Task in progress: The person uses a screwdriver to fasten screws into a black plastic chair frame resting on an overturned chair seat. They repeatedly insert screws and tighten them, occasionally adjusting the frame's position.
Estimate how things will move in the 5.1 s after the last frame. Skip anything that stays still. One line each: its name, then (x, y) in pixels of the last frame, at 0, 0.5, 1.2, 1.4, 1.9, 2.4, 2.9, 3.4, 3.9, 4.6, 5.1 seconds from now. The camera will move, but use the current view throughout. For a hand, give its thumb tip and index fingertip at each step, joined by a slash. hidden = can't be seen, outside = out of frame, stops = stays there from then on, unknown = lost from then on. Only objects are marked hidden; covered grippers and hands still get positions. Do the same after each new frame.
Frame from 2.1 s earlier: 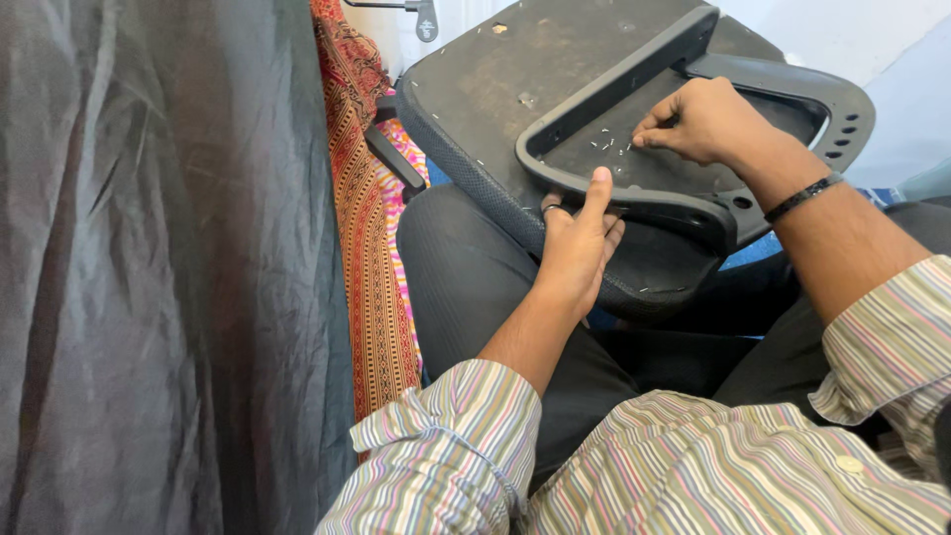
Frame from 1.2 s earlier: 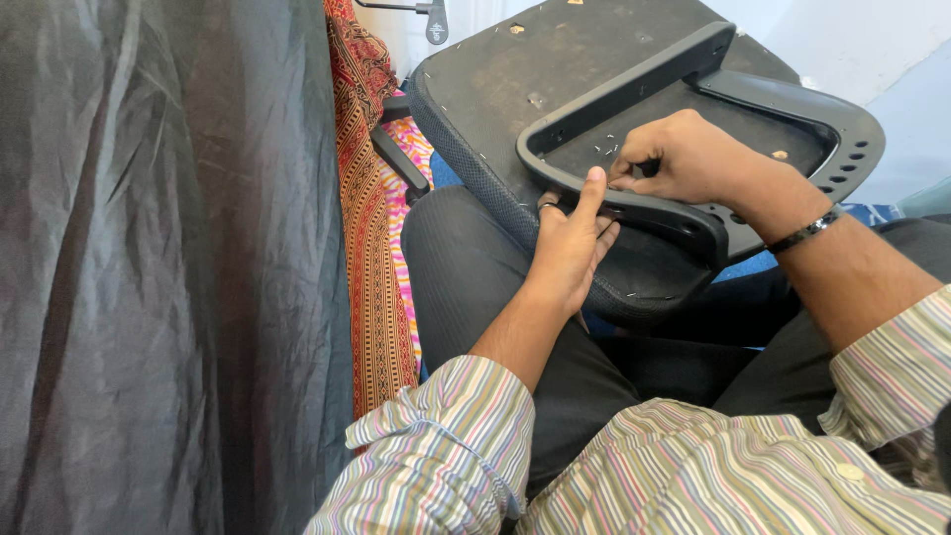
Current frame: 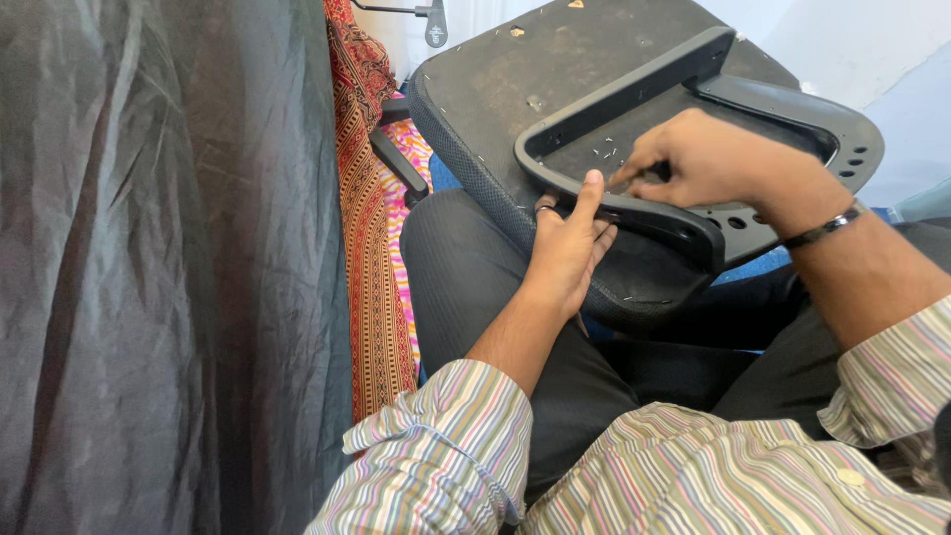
black-handled screwdriver: (660, 171) (735, 104) (706, 91) (700, 95) (692, 99) (692, 101) (677, 101) (678, 104) (672, 108) stops
left hand: (594, 176)/(570, 184) (597, 180)/(567, 189) (598, 181)/(575, 186) (601, 181)/(580, 186) (601, 184)/(571, 190) (597, 184)/(573, 190) (598, 186)/(573, 189) (595, 186)/(565, 193) (595, 186)/(566, 195) (593, 188)/(609, 203) (586, 186)/(607, 199)
right hand: (639, 188)/(624, 178) (725, 87)/(745, 31) (719, 87)/outside (708, 91)/outside (699, 93)/(750, 17) (694, 85)/(729, 11) (723, 47)/outside (712, 45)/outside (669, 75)/outside (684, 65)/(704, 6) (672, 56)/outside

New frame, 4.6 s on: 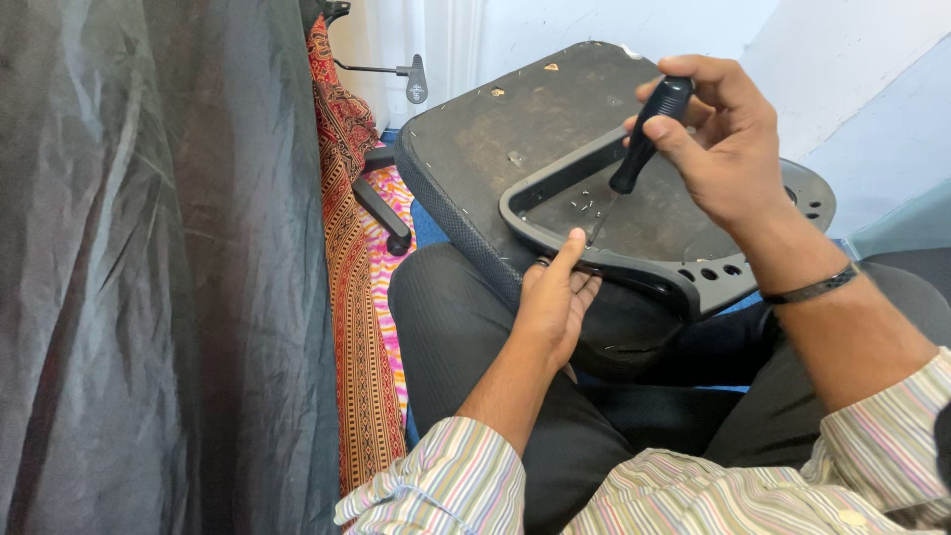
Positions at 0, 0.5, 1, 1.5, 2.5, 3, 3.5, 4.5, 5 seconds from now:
right hand: (651, 127)/(666, 77) (640, 120)/(663, 66) (631, 119)/(675, 63) (633, 125)/(674, 66) (643, 130)/(645, 87) (627, 144)/(641, 84) (623, 146)/(637, 70) (661, 145)/(680, 88) (654, 141)/(656, 82)

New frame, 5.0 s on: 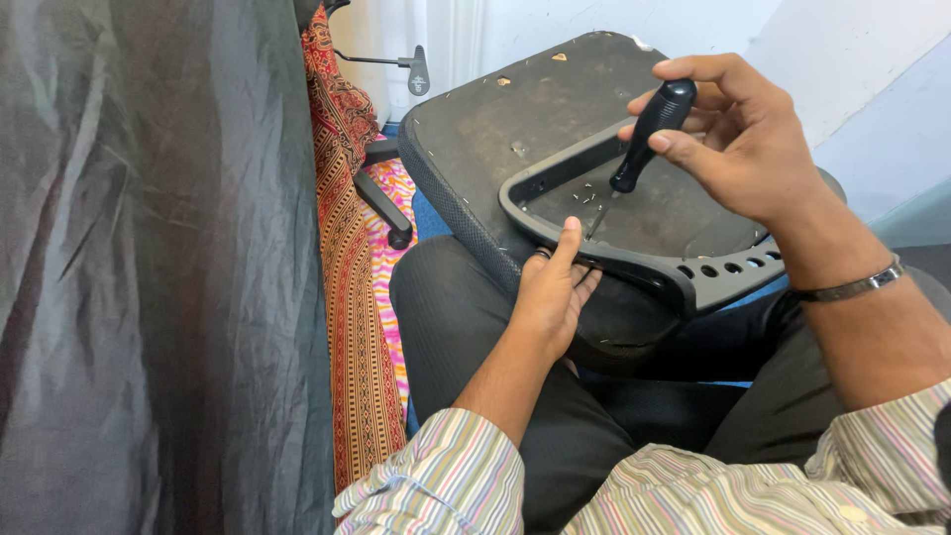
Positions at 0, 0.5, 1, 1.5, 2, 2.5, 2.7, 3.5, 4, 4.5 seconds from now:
black plastic chair armrest frame: (670, 204) (667, 203) (669, 203) (669, 206) (673, 205) (674, 202) (671, 203) (652, 203) (630, 204) (629, 205)
black-handled screwdriver: (637, 159) (642, 157) (643, 156) (637, 156) (646, 157) (728, 114) (756, 116) (690, 253) (672, 255) (628, 198)
left hand: (570, 222)/(590, 239) (566, 221)/(585, 236) (568, 221)/(587, 238) (567, 225)/(590, 238) (570, 220)/(585, 239) (567, 219)/(583, 237) (563, 221)/(574, 235) (546, 215)/(559, 215) (606, 261)/(586, 251) (609, 265)/(587, 250)
right hand: (654, 136)/(656, 76) (664, 146)/(663, 63) (662, 144)/(671, 62) (664, 139)/(671, 75) (670, 141)/(672, 74) (740, 81)/(769, 31) (717, 129)/(723, 117) (679, 318)/(656, 252) (621, 226)/(622, 236) (601, 213)/(602, 204)

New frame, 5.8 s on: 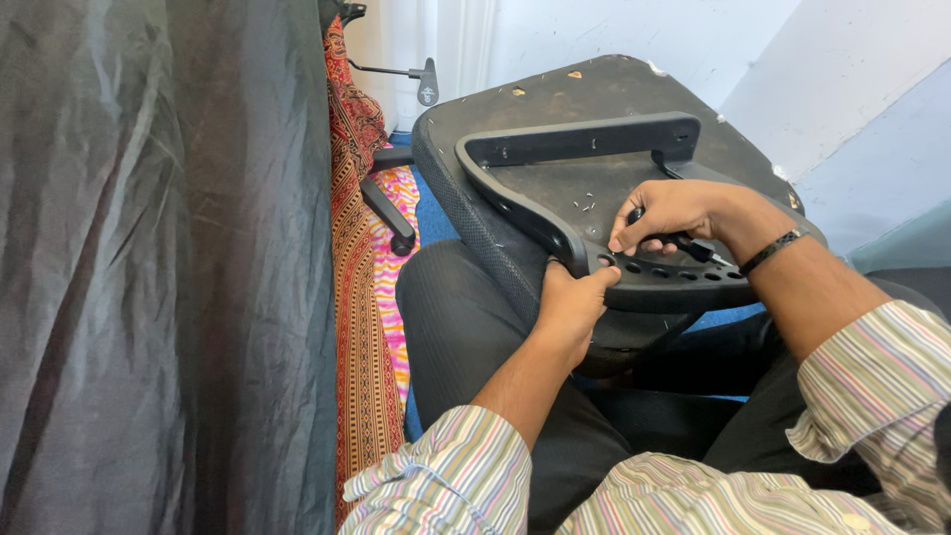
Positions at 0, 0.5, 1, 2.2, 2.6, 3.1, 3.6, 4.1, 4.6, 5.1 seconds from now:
black-handled screwdriver: (688, 245) (684, 208) (699, 171) (665, 163) (674, 167) (662, 166) (658, 167) (664, 170) (672, 174) (657, 170)
right hand: (621, 249)/(621, 254) (655, 193)/(634, 177) (689, 165)/(717, 85) (647, 135)/(684, 60) (667, 125)/(689, 63) (687, 121)/(687, 70) (667, 128)/(674, 71) (660, 127)/(675, 74) (674, 136)/(693, 79) (653, 132)/(667, 69)

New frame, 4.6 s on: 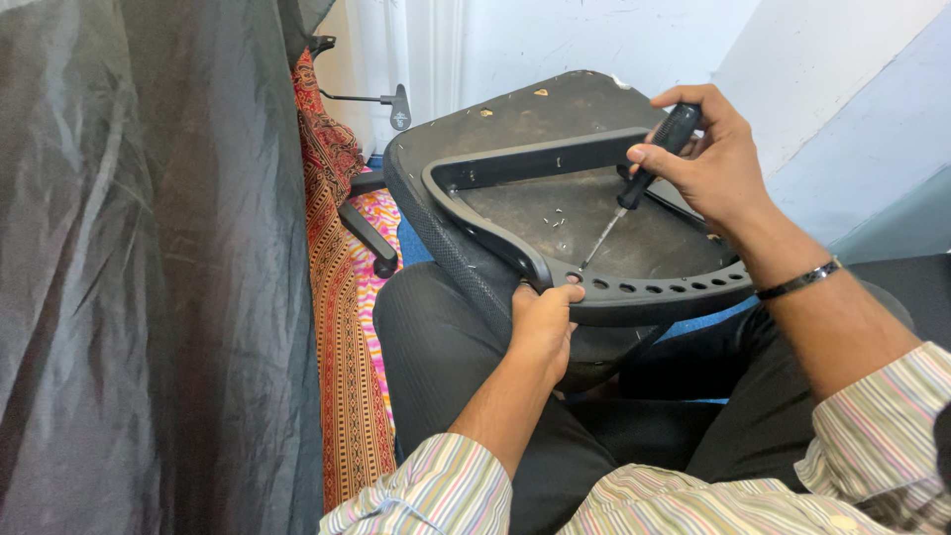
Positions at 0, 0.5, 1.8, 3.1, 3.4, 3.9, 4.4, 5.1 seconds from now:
black-handled screwdriver: (639, 184) (624, 183) (626, 176) (614, 178) (615, 182) (606, 185) (684, 130) (703, 272)
left hand: (579, 288)/(564, 270) (579, 288)/(565, 272) (582, 287)/(570, 272) (580, 287)/(565, 272) (580, 286)/(564, 271) (580, 286)/(561, 274) (581, 283)/(554, 269) (531, 256)/(524, 249)
right hand: (637, 148)/(651, 94) (616, 146)/(625, 86) (637, 135)/(647, 80) (627, 152)/(635, 89) (638, 151)/(639, 94) (620, 158)/(624, 101) (691, 103)/(732, 44) (641, 284)/(681, 289)

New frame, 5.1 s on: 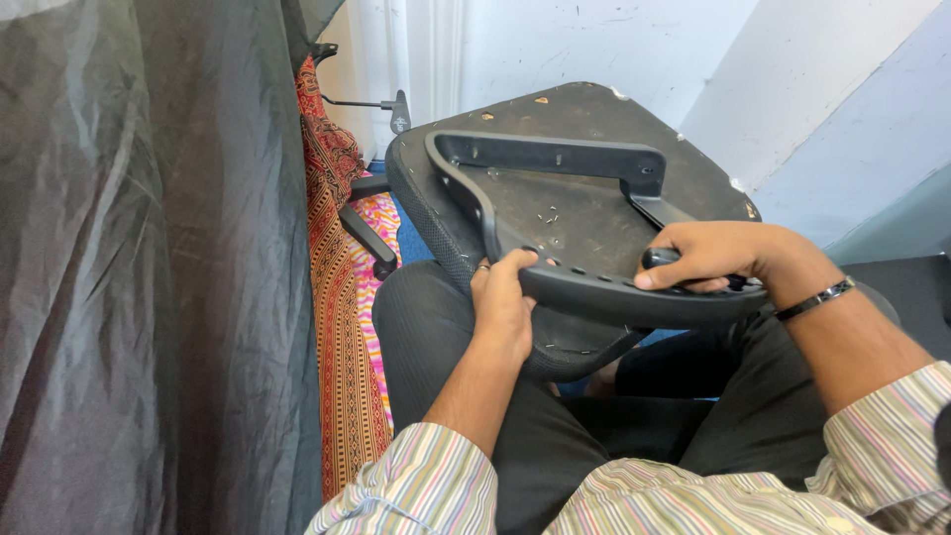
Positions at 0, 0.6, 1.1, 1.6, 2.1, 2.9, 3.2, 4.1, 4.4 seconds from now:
black plastic chair armrest frame: (597, 229) (585, 216) stops
black-handled screwdriver: (698, 272) (672, 262) (609, 202) (583, 202) (590, 208) (659, 252) (658, 254) stops
small metal screw: hidden hidden hidden (554, 215) (565, 218) (592, 265) stops
left hand: (529, 255)/(522, 249) (580, 262)/(564, 273) (581, 262)/(559, 281) (580, 263)/(563, 272) stops
right hand: (638, 283)/(677, 289) (597, 240)/(614, 263) (584, 218)/(580, 209) (564, 218)/(562, 207) (576, 220)/(568, 209) (600, 263)/(605, 269) (597, 268)/(604, 273) (592, 272)/(601, 275) (592, 275)/(601, 278)

